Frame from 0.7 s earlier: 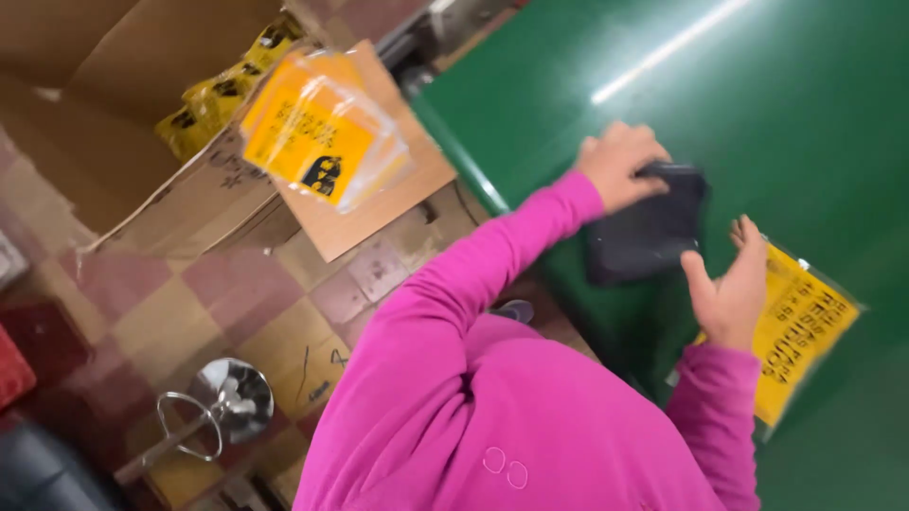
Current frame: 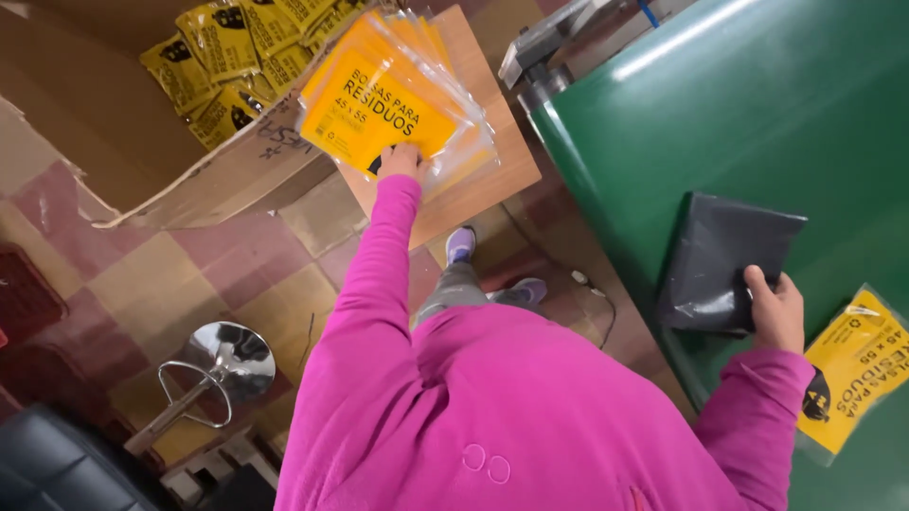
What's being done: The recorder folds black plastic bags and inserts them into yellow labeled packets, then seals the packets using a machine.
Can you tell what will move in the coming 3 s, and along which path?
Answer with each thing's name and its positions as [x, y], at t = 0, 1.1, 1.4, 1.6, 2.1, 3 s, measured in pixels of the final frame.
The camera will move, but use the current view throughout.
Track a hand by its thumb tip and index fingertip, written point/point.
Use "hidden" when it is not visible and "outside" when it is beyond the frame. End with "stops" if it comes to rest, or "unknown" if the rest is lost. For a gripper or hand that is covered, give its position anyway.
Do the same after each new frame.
folded black plastic bags: [729, 264] [717, 359] [730, 328] [682, 311] [689, 299] hidden
yellow labeled packet: [386, 108] [834, 197] [867, 206] [870, 213] [825, 215] outside
left hand: [427, 165]/[418, 162] [739, 252]/[736, 247] [762, 256]/[763, 241] [756, 269]/[761, 256] [664, 226]/[653, 215] [826, 346]/[837, 339]
right hand: [748, 271]/[750, 268] [755, 376]/[747, 361] [760, 348]/[751, 331] [715, 314]/[719, 298] [787, 272]/[770, 273] outside/[895, 424]

